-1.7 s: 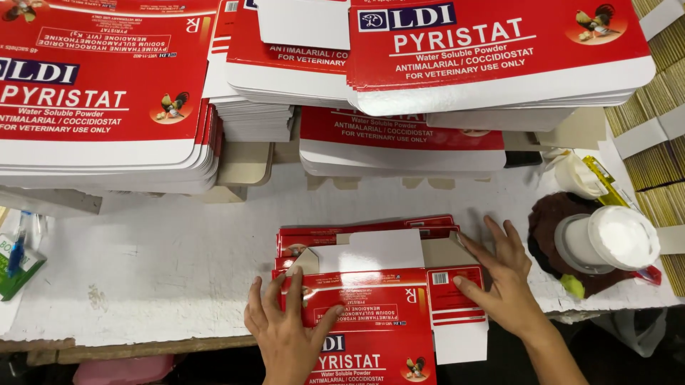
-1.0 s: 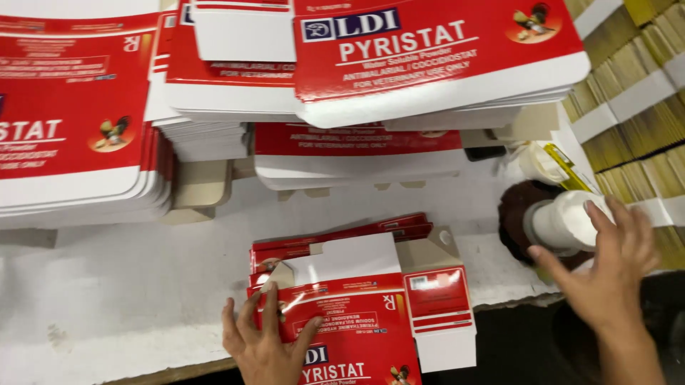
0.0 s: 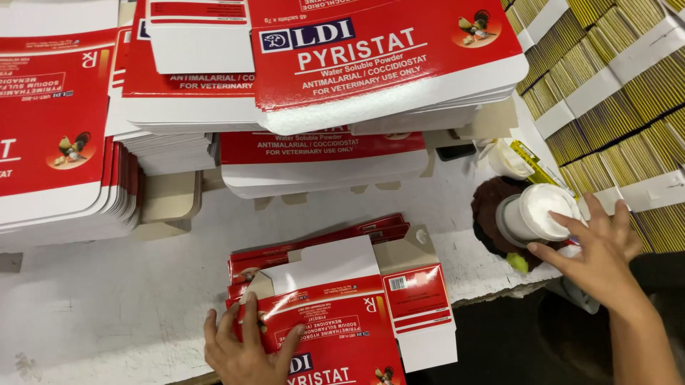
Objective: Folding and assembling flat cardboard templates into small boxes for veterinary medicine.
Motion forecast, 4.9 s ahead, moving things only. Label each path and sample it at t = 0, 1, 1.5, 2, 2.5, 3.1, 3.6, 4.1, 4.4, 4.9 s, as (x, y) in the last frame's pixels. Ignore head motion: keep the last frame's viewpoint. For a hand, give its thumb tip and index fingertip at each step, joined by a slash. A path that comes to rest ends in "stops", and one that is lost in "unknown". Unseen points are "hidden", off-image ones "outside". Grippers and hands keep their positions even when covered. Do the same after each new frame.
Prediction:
red and white Pyristat carton: (337, 329) (326, 354) (304, 358) (349, 347) (315, 338) (325, 343) (321, 347) (323, 330) (297, 343) (297, 343)
red and white Pyristat carton: (383, 48) (383, 48) (383, 48) (383, 48) (383, 48) (383, 48) (383, 48) (383, 48) (383, 48) (364, 15)
left hand: (301, 328)/(252, 298) (303, 331)/(246, 306) (291, 333)/(244, 321) (293, 316)/(295, 299) (260, 309)/(252, 289) (309, 312)/(245, 280) (286, 301)/(246, 294) (317, 315)/(333, 279) (344, 311)/(339, 278) (349, 316)/(333, 281)
right hand: (533, 254)/(552, 222) (287, 310)/(263, 292) (384, 283)/(397, 241) (439, 265)/(462, 218) (322, 254)/(319, 217) (431, 270)/(471, 235) (397, 259)/(396, 229) (389, 242)/(404, 207) (533, 136)/(515, 144) outside

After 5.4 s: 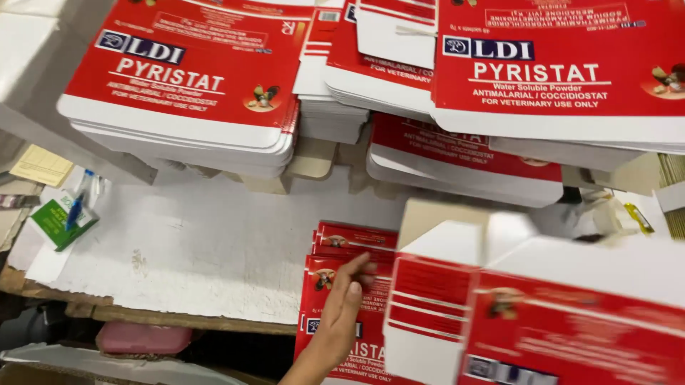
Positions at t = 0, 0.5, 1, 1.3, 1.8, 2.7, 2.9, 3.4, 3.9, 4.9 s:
red and white Pyristat carton: (557, 321) (495, 346) (415, 327) (378, 321) (394, 322) (395, 321) (391, 320) (392, 321) (397, 322) (445, 333)
left hand: (364, 286)/(369, 257) (380, 286)/(370, 281) (362, 320)/(351, 264) (325, 297)/(317, 263) (361, 310)/(323, 266) (363, 318)/(317, 265) (362, 318)/(316, 266) (365, 315)/(313, 268) (361, 317)/(316, 271) (368, 297)/(373, 271)
right hand: (629, 311)/(672, 291) (631, 359)/(680, 327) (514, 288)/(552, 247) (473, 259)/(492, 230) (487, 300)/(557, 248) (483, 295)/(511, 250) (481, 293)/(491, 254) (389, 304)/(382, 260) (348, 284)/(334, 252) (533, 282)/(585, 242)

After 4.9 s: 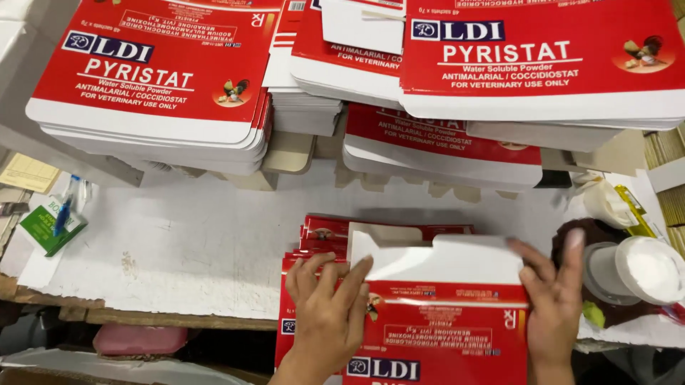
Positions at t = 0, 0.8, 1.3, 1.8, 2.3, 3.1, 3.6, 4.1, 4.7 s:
red and white Pyristat carton: (439, 323) (380, 317) (410, 329) (383, 319) (306, 308) stops
red and white Pyristat carton: (535, 45) (535, 45) (535, 45) (535, 45) (519, 20) (507, 17) (471, 242) (431, 293) (487, 337)
left hand: (361, 289)/(366, 264) (367, 289)/(320, 239) (369, 304)/(318, 249) (395, 306)/(360, 245) (401, 300)/(406, 269) (400, 303)/(405, 270) (303, 277)/(339, 256) (338, 267)/(352, 271) (387, 278)/(364, 239)
right hand: (527, 270)/(579, 230) (400, 303)/(408, 282) (521, 287)/(526, 249) (461, 258)/(498, 228) outside (473, 121)/outside (504, 369)/(480, 347) (409, 311)/(446, 262) (615, 343)/(555, 251)

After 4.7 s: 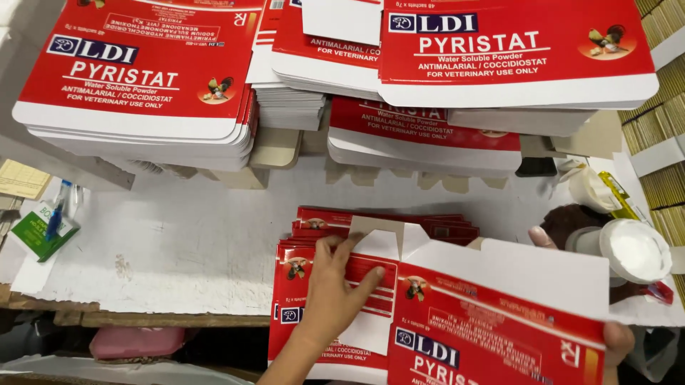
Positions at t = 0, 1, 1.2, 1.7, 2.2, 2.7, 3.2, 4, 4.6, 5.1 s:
red and white Pyristat carton: (482, 326) (406, 306) (405, 313) (413, 319) (372, 303) (386, 300) (380, 305) (378, 306) (383, 304) (383, 302)
left hand: (381, 272)/(357, 234) (349, 286)/(333, 234) (356, 287)/(352, 259) (345, 276)/(347, 275) (315, 272)/(304, 242) (348, 289)/(313, 247) (360, 296)/(310, 250) (352, 298)/(307, 250) (358, 296)/(312, 252) (362, 296)/(315, 251)
right hand: (605, 325)/(545, 239) (492, 250)/(541, 208) (511, 258)/(516, 224) (518, 271)/(507, 232) (467, 237)/(489, 210) (481, 278)/(530, 229) (510, 280)/(573, 239) (579, 273)/(608, 254) (486, 273)/(507, 233) (472, 272)/(481, 237)

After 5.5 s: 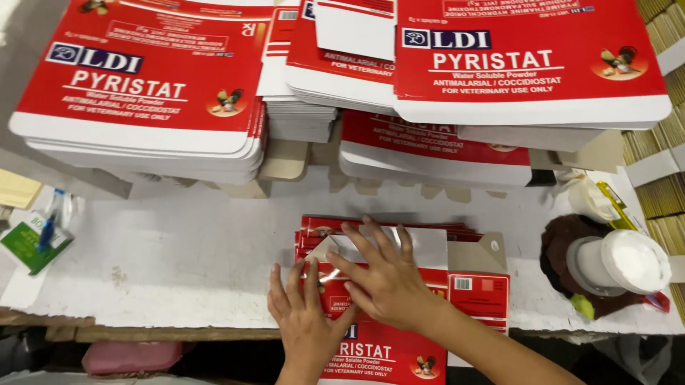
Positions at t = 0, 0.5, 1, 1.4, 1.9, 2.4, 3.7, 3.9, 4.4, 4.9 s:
red and white Pyristat carton: (391, 315) (380, 320) (445, 328) (381, 315) (378, 326) (396, 334) (387, 315) stops
red and white Pyristat carton: (522, 48) (522, 48) (522, 48) (522, 48) (522, 48) (522, 48) (519, 39) (503, 41) (503, 28) (504, 268)
left hand: (358, 302)/(312, 261) (352, 300)/(310, 276) (369, 291)/(373, 277) (305, 278)/(302, 268) (364, 306)/(327, 249) (380, 315)/(345, 290) (405, 307)/(407, 272) (403, 307)/(405, 272) (402, 307)/(401, 272) (311, 283)/(353, 267)
right hand: (349, 284)/(332, 254) (443, 277)/(473, 238) (525, 277)/(566, 231) (404, 241)/(420, 202) (417, 337)/(403, 301) (496, 302)/(495, 256) (553, 9)/(578, 16) (560, 5)/(591, 13) (492, 131)/outside (605, 308)/(639, 238)

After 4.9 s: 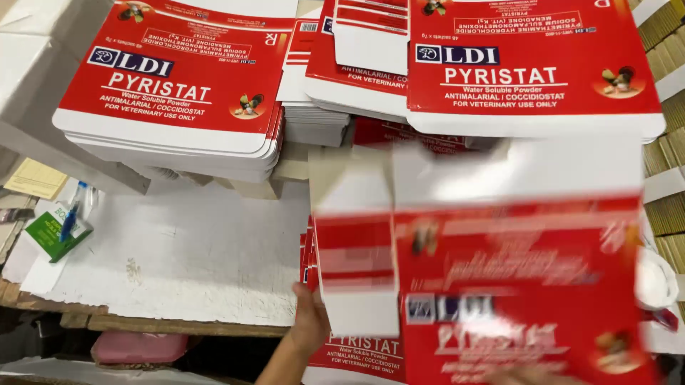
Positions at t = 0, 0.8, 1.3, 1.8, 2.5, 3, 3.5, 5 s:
red and white Pyristat carton: (498, 273) (490, 342) (439, 333) (395, 329) (400, 315) (402, 319) (399, 314) (449, 318)
left hand: (315, 285)/(356, 273) (398, 290)/(369, 259) (357, 299)/(350, 258) (337, 300)/(336, 280) (365, 308)/(326, 261) (365, 307)/(327, 262) (364, 306)/(319, 264) (375, 285)/(380, 258)
right hand: (598, 320)/(628, 252) (595, 343)/(621, 281) (521, 307)/(577, 240) (505, 272)/(505, 247) (487, 292)/(557, 245) (491, 302)/(532, 256) (476, 288)/(492, 248) (531, 268)/(578, 232)

